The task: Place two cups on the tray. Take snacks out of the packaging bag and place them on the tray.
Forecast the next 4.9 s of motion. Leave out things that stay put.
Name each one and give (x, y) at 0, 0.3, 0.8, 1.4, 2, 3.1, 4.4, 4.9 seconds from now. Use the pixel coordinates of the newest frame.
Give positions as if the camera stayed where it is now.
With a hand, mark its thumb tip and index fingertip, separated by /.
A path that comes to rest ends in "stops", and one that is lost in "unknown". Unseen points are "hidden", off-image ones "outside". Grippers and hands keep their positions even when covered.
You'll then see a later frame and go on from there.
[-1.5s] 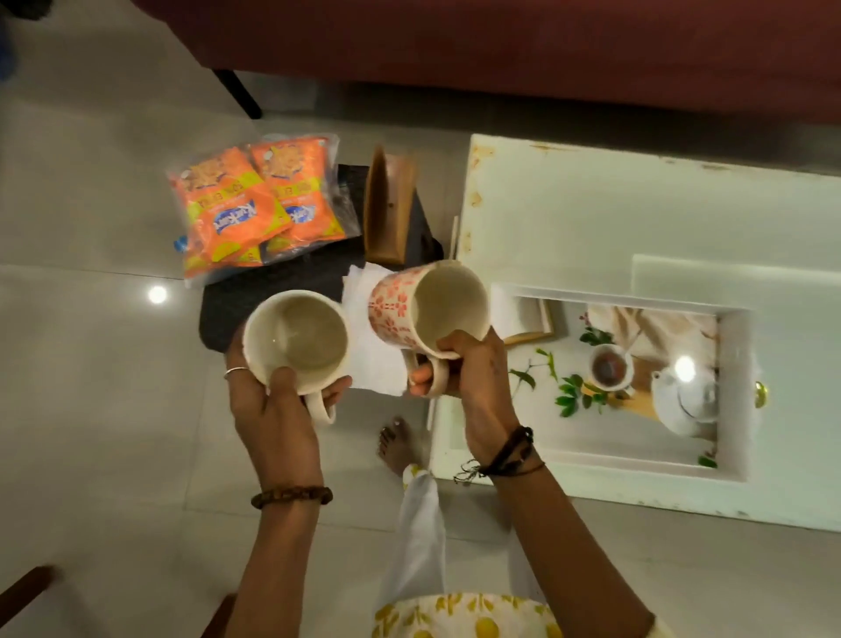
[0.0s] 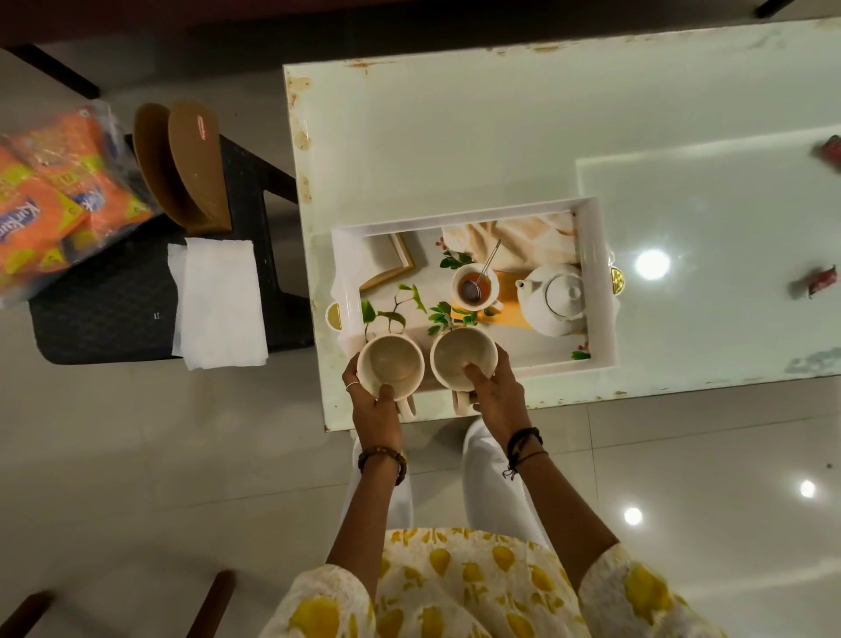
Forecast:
clear zip bag with blue seal: (63, 200) (63, 200) (63, 200) (37, 221) (152, 239) (480, 264) hidden hidden
orange Kurkure snack packet: (24, 213) (24, 213) (24, 213) outside (93, 228) (433, 297) hidden hidden
orange Kurkure snack packet: (81, 178) (81, 178) (81, 178) (46, 192) (174, 164) (431, 191) hidden hidden
left hand: (392, 382)/(363, 352) (365, 374)/(327, 354) (84, 246)/(14, 227) outside outside/(30, 223) (403, 272)/(440, 263) unknown
right hand: (466, 364)/(481, 342) (449, 345)/(474, 317) (74, 223)/(79, 205) (49, 199)/(75, 157) (180, 132)/(123, 121) (590, 268)/(577, 253) unknown

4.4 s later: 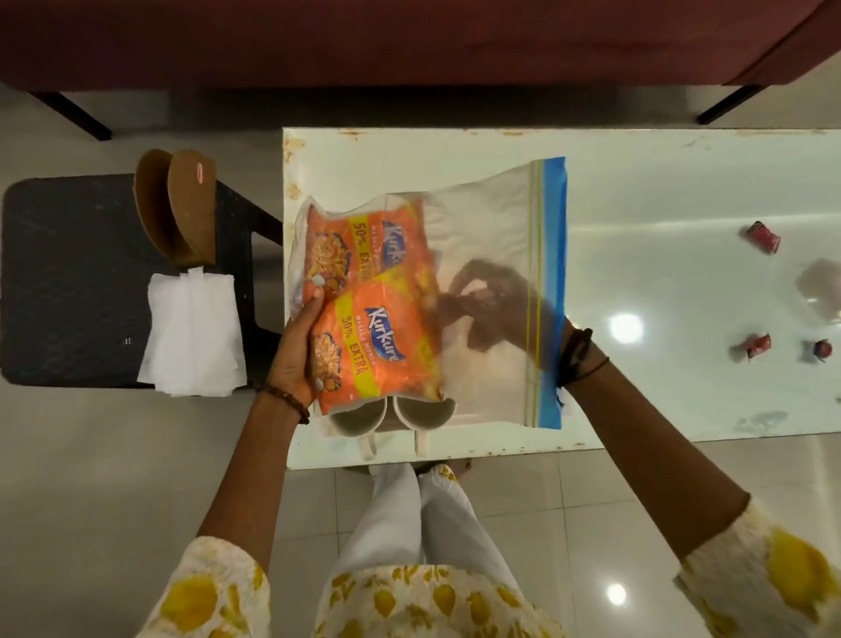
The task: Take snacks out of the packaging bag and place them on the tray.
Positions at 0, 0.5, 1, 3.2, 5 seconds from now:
clear zip bag with blue seal: hidden hidden (396, 288) (441, 284) (457, 290)
orange Kurkure snack packet: hidden hidden (577, 247) (516, 254) (516, 254)
orange Kurkure snack packet: hidden hidden (353, 344) (531, 295) (614, 359)
orange Kurkure snack packet: hidden hidden (334, 253) (381, 242) (571, 253)
orange Kurkure snack packet: hidden hidden hidden (389, 300) (388, 278)

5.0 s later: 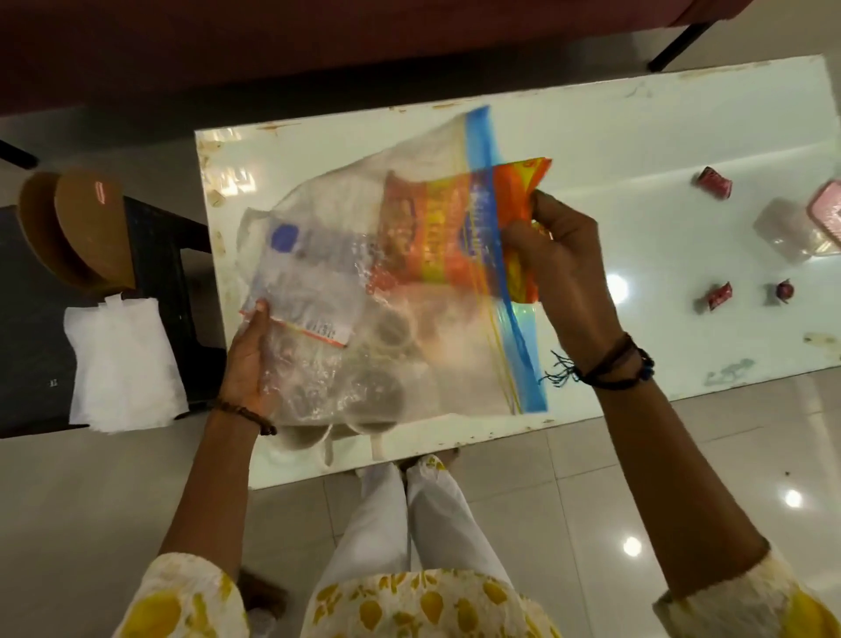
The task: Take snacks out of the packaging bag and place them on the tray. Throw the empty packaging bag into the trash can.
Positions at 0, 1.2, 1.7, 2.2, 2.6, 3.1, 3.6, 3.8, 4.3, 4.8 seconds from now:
clear zip bag with blue seal: (388, 283) hidden (369, 313) (254, 251) (295, 281) (355, 316) (393, 374) (400, 377) (412, 405) (409, 365)
orange Kurkure snack packet: (463, 233) (513, 266) stops
orange Kurkure snack packet: (309, 280) hidden (426, 281) (445, 340) (444, 388) (457, 412) stops

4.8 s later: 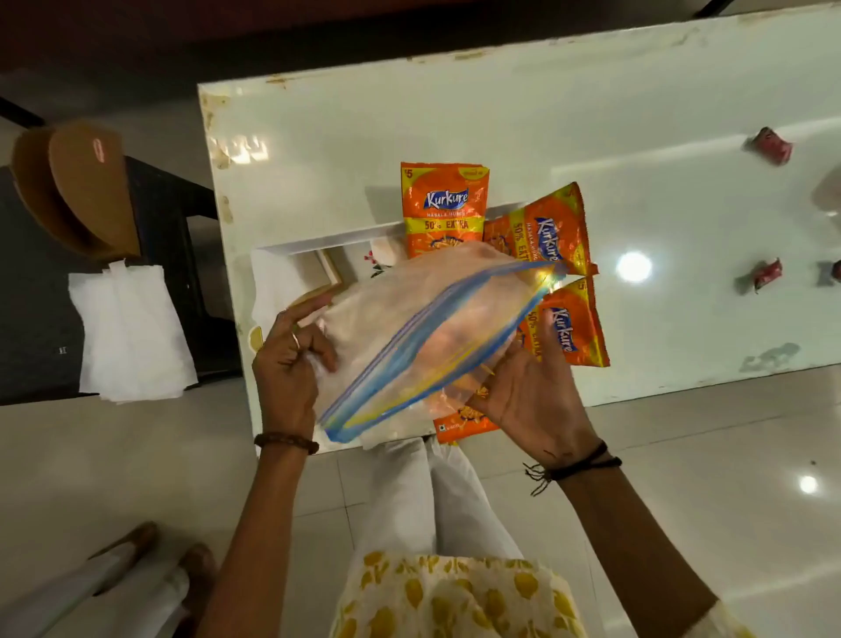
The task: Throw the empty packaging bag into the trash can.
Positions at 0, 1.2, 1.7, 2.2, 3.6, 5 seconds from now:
clear zip bag with blue seal: (427, 342) (406, 322) (398, 286) (426, 298) outside outside
left hand: (312, 339)/(342, 333) (379, 309)/(359, 273) (355, 290)/(357, 266) (356, 256)/(373, 265) outside outside
right hand: (537, 310)/(475, 308) (469, 312)/(493, 280) (440, 310)/(442, 269) (510, 260)/(485, 245) outside outside

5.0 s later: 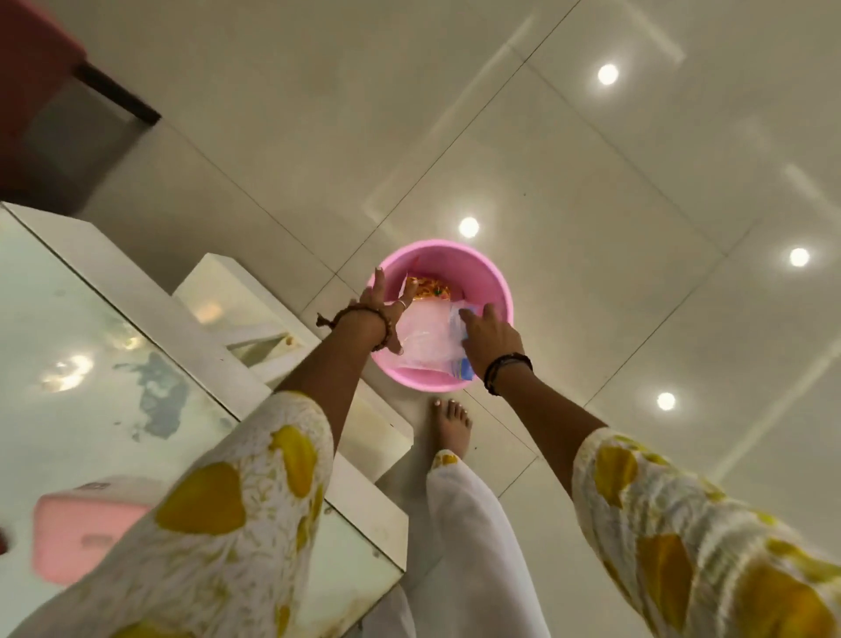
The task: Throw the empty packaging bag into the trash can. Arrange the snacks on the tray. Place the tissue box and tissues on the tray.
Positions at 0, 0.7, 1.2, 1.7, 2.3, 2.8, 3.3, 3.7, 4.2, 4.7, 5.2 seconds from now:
clear zip bag with blue seal: (431, 335) (233, 515) hidden hidden hidden hidden hidden hidden hidden hidden hidden
left hand: (396, 351)/(410, 282) (173, 552)/(188, 494) outside outside outside outside outside outside outside outside outside
right hand: (477, 330)/(466, 307) (232, 484)/(229, 460) outside outside outside outside outside outside outside outside outside

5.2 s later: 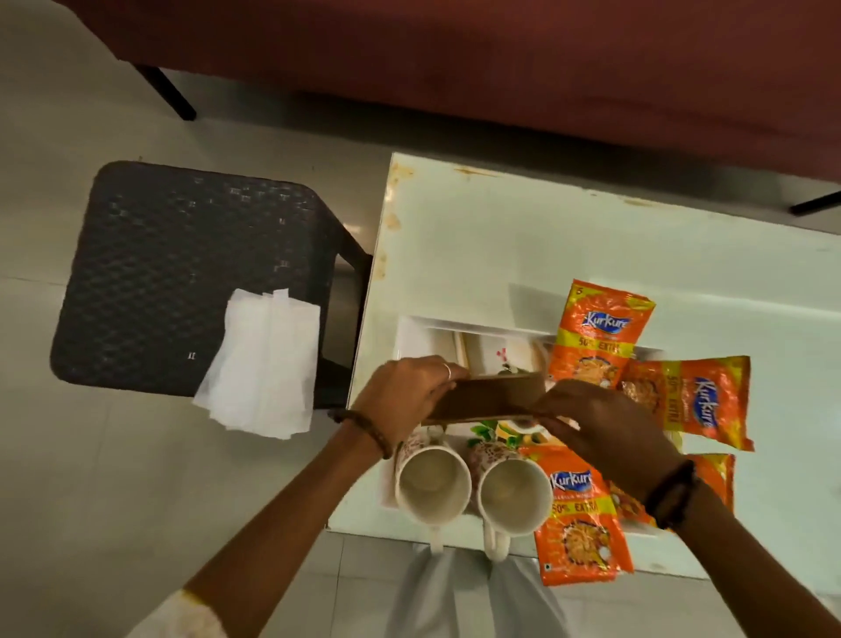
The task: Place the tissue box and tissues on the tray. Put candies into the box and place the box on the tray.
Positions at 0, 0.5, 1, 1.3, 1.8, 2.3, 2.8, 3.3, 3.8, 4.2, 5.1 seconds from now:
brown tissue holder: (484, 397) (483, 415) stops
stack of white tissues: (263, 363) (263, 363) (261, 357) (282, 367) (450, 407) (525, 418) (526, 407) (494, 388) (481, 416) (469, 417) (465, 411)
left hand: (452, 380)/(469, 366) (444, 399)/(462, 380) (286, 377)/(280, 348) (262, 376)/(262, 353) (379, 360)/(402, 366) (480, 415)/(480, 381) (457, 426)/(490, 386) (433, 417)/(454, 379) (445, 424)/(452, 404) (405, 405)/(429, 392) (381, 448)/(372, 431)
right hand: (543, 429)/(527, 411) (528, 434)/(509, 427) (318, 390)/(338, 363) (296, 385)/(305, 389) (475, 385)/(460, 361) (571, 405)/(568, 375) (589, 438)/(584, 399) (533, 438)/(547, 356) (538, 435)/(533, 414) (546, 441)/(528, 417) (645, 529)/(653, 532)

